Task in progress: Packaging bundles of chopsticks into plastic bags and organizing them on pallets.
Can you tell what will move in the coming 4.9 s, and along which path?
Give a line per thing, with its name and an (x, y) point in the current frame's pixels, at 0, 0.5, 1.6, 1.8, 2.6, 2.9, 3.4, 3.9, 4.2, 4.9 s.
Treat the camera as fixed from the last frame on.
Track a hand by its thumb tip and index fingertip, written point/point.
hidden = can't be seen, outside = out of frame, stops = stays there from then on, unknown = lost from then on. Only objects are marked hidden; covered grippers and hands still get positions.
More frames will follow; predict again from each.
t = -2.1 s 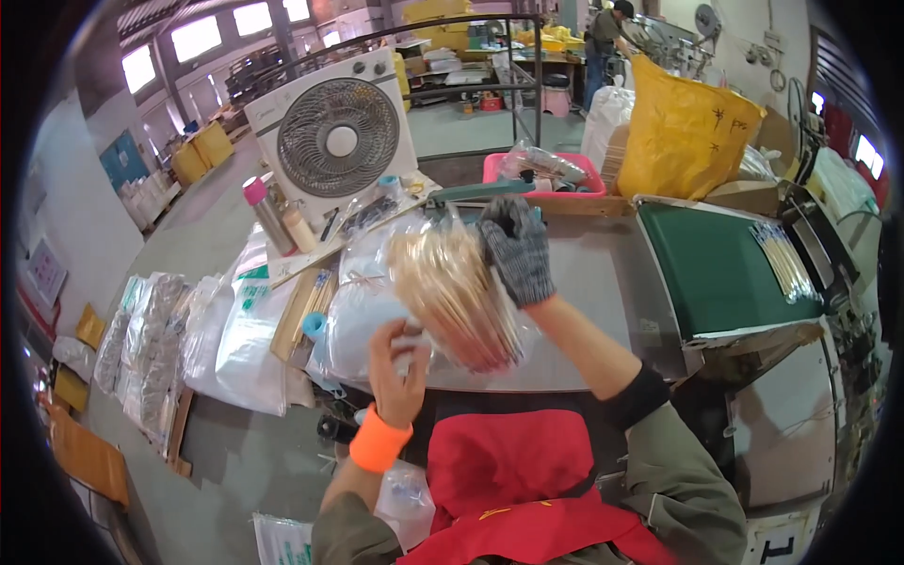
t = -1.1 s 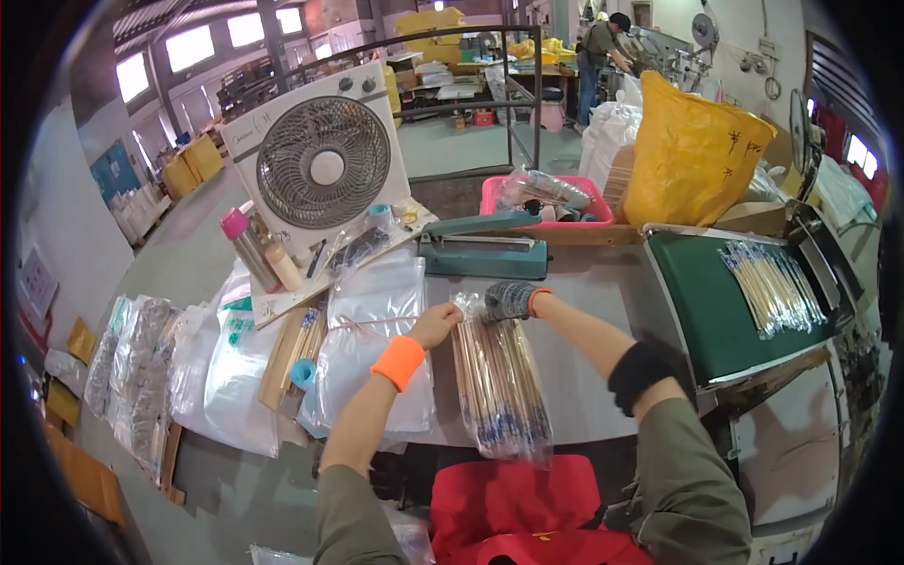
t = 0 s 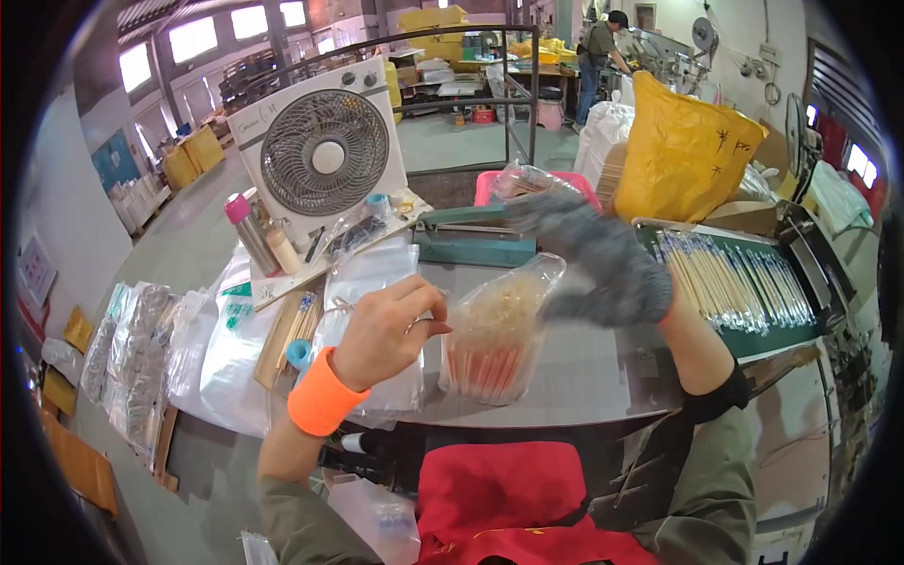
clear bag of chopsticks: (494, 336) (478, 326) (471, 282) (466, 285) (453, 387) (349, 443) (335, 562) (353, 550) (356, 529) hidden
large translucent plastic sack: (376, 520) (376, 520) hidden hidden (373, 564) outside outside (358, 555) (367, 528) hidden
bundle of wrapped chopsticks: hidden (625, 306) (625, 306) (625, 306) (625, 306) (625, 306) (625, 306) (625, 306) (625, 306) (604, 306)
teal heat sealer with lever: (473, 240) (473, 240) (463, 229) (456, 229) (484, 235) stops
left hand: (438, 328)/(436, 317) (434, 315)/(417, 304) (462, 255)/(468, 267) (451, 264)/(446, 258) outside outside outside outside (338, 558)/(329, 540) (573, 299)/(563, 281)
right hand: (544, 310)/(528, 236) (581, 278)/(571, 243) (500, 199)/(503, 192) (505, 218)/(506, 206) (479, 348)/(475, 319) (414, 423)/(378, 395) (355, 525)/(328, 505) outside (431, 462)/(415, 441) (638, 379)/(656, 360)

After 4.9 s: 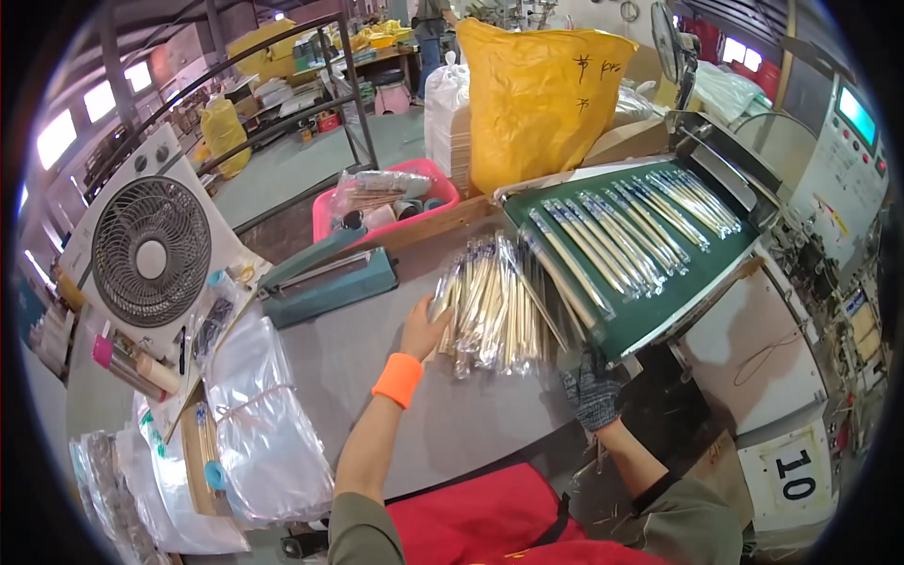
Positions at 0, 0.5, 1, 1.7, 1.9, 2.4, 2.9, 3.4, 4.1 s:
bundle of wrapped chopsticks: (492, 307) (449, 342) (428, 374) (384, 402) (384, 402) (385, 402) (390, 404) (417, 397) (419, 391)
left hand: (453, 313)/(436, 295) (469, 365)/(436, 340) (418, 379)/(385, 357) (368, 419)/(352, 407) (368, 419)/(353, 407) (368, 420)/(353, 408) (377, 421)/(354, 404) (377, 420)/(360, 406) (379, 430)/(363, 417)
right hand: (560, 374)/(573, 346) (479, 376)/(490, 343) (563, 305)/(567, 290) (434, 412)/(434, 394) (435, 415)/(435, 397) (436, 414)/(435, 395) (442, 404)/(441, 385) (509, 351)/(507, 334) (674, 211)/(679, 200)

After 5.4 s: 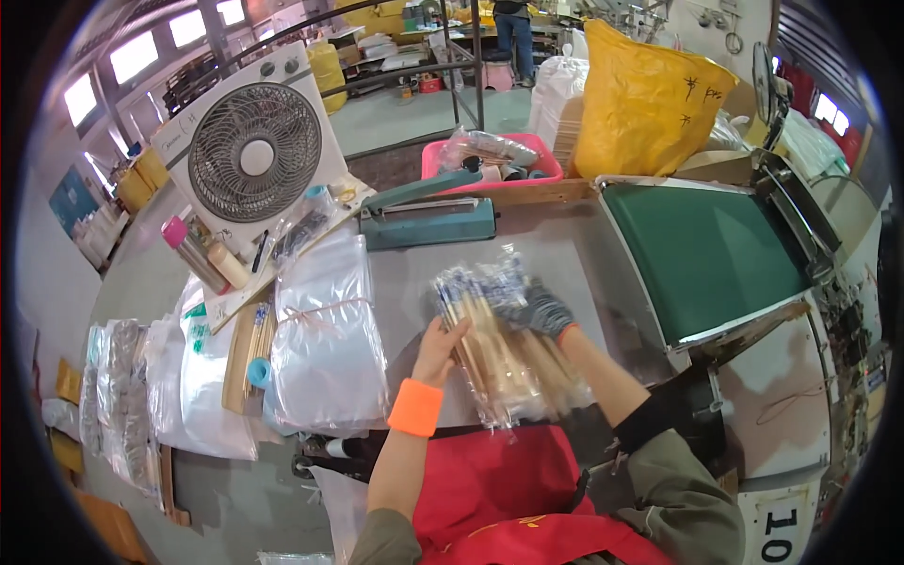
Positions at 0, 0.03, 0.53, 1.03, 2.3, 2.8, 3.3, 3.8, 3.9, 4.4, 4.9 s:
large translucent plastic sack: (343, 511) (343, 511) (343, 511) (343, 511) (343, 511) (343, 511) (343, 511) (343, 511) (343, 511) (343, 511) (326, 542)
bundle of wrapped chopsticks: (501, 343) (490, 345) (487, 464) (493, 473) (497, 466) (490, 469) (479, 399) (467, 353) (468, 373) (449, 346) (438, 288)
small clear plastic bag: hidden hidden hidden hidden (481, 373) (484, 388) (479, 399) (466, 340) (471, 364) (444, 336) (438, 280)
left hand: (464, 322)/(455, 315) (469, 320)/(456, 310) (481, 466)/(440, 422) (502, 433)/(460, 419) (464, 488)/(465, 484) (448, 473)/(448, 469) (401, 399)/(412, 392) (354, 316)/(351, 312) (383, 322)/(381, 316) (446, 323)/(439, 312) (429, 241)/(437, 246)
right hand: (504, 308)/(532, 279) (491, 317)/(518, 287) (508, 443)/(513, 412) (472, 411)/(455, 399) (513, 477)/(514, 455) (533, 452)/(524, 437) (539, 378)/(537, 369) (581, 269)/(576, 261) (581, 249)/(576, 236) (446, 263)/(447, 255) (449, 163)/(454, 152)

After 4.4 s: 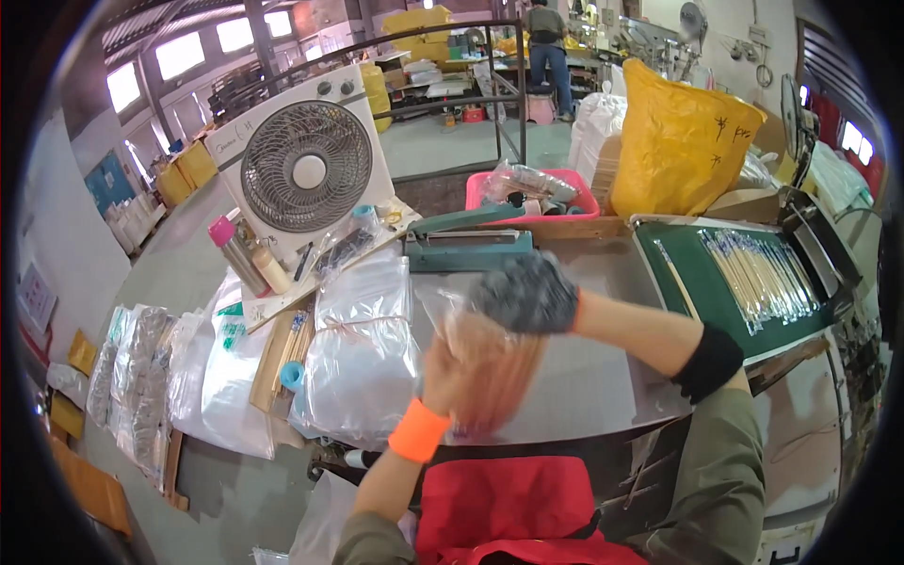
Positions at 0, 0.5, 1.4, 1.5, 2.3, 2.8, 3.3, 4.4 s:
large translucent plastic sack: (339, 520) (344, 538) outside outside (362, 530) (353, 558) outside outside
bundle of wrapped chopsticks: (487, 367) (477, 314) (468, 327) (469, 374) (374, 537) hidden hidden hidden
small clear plastic bag: (483, 357) (477, 307) (468, 327) (469, 374) (374, 537) hidden hidden hidden
teal heat sealer with lever: (468, 243) (465, 232) (489, 254) (489, 254) (489, 254) (489, 254) (489, 254) hidden
orange and black bag stitcher: (341, 459) (341, 459) (341, 459) (341, 459) hidden hidden hidden (379, 463)
left hand: (486, 346)/(480, 335) (472, 269)/(479, 274) (370, 562)/(338, 532) (383, 550)/(367, 525) outside (439, 407)/(431, 412) outside outside
right hand: (492, 290)/(494, 283) (497, 196)/(501, 186) (483, 294)/(488, 285) (488, 344)/(485, 334) (369, 543)/(352, 529) (530, 347)/(530, 328) (275, 504)/(271, 502) (377, 471)/(380, 469)

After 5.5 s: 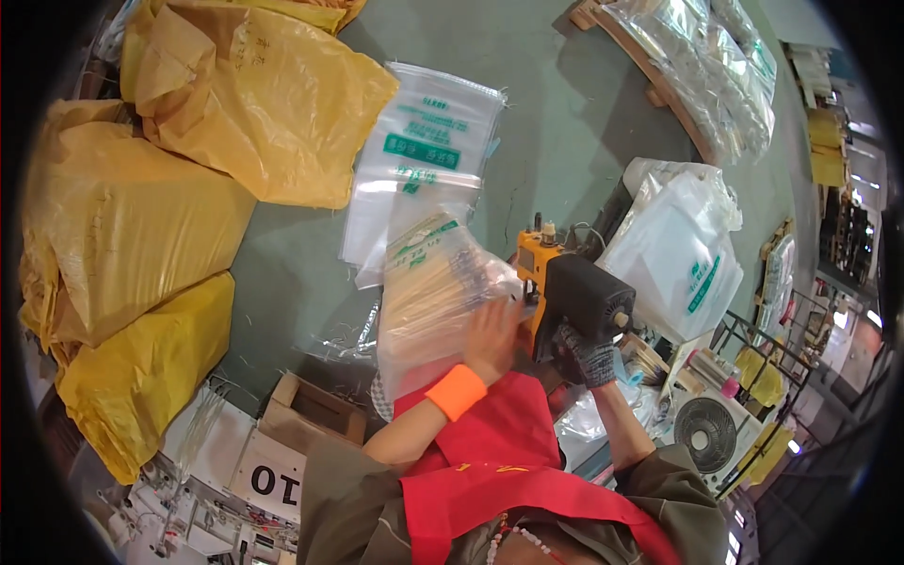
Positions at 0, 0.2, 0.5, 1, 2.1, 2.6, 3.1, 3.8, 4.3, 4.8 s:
large translucent plastic sack: (438, 299) (440, 287) (424, 290) (405, 299) (509, 269) (413, 308) (402, 291) (726, 76) outside (671, 14)
orange and black bag stitcher: (568, 292) (558, 293) (523, 300) (471, 301) (470, 295) (562, 286) (562, 288) hidden hidden hidden
left hand: (513, 337)/(516, 301) (457, 346)/(461, 324) (455, 353)/(455, 345) (405, 375)/(404, 367) (445, 345)/(437, 299) (358, 376)/(353, 382) (353, 368)/(341, 364) (694, 17)/(672, 23) outside outside
right hand: (562, 332)/(561, 326) (553, 333)/(555, 322) (520, 341)/(524, 326) (475, 336)/(477, 337) (453, 324)/(450, 322) (542, 295)/(541, 297) (477, 318)/(484, 293) (754, 119)/(747, 118) (752, 24)/(751, 24) (694, 31)/(693, 36)

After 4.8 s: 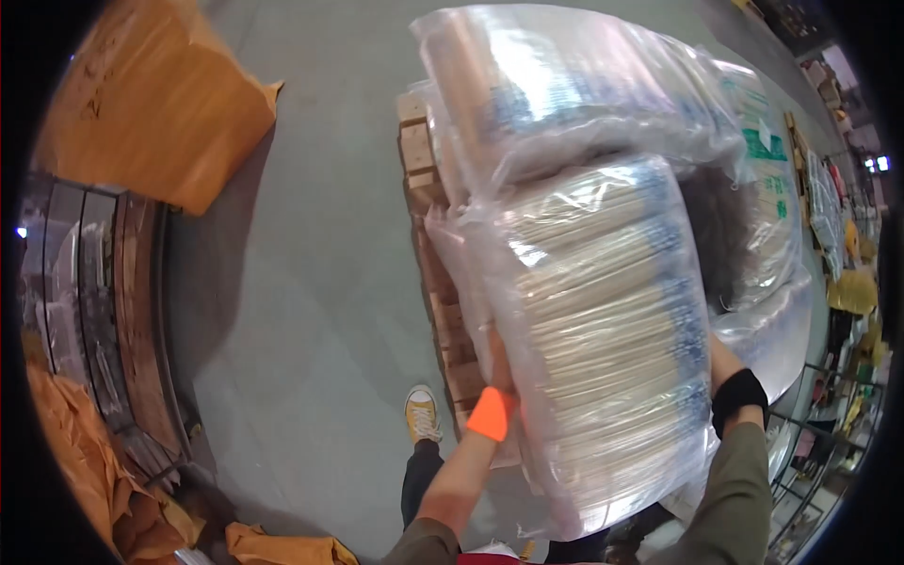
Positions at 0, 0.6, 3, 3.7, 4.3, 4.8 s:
left hand: (510, 341)/(512, 321) (482, 333)/(500, 314) unknown
right hand: (645, 271)/(646, 270) (665, 267)/(661, 265) outside outside outside outside

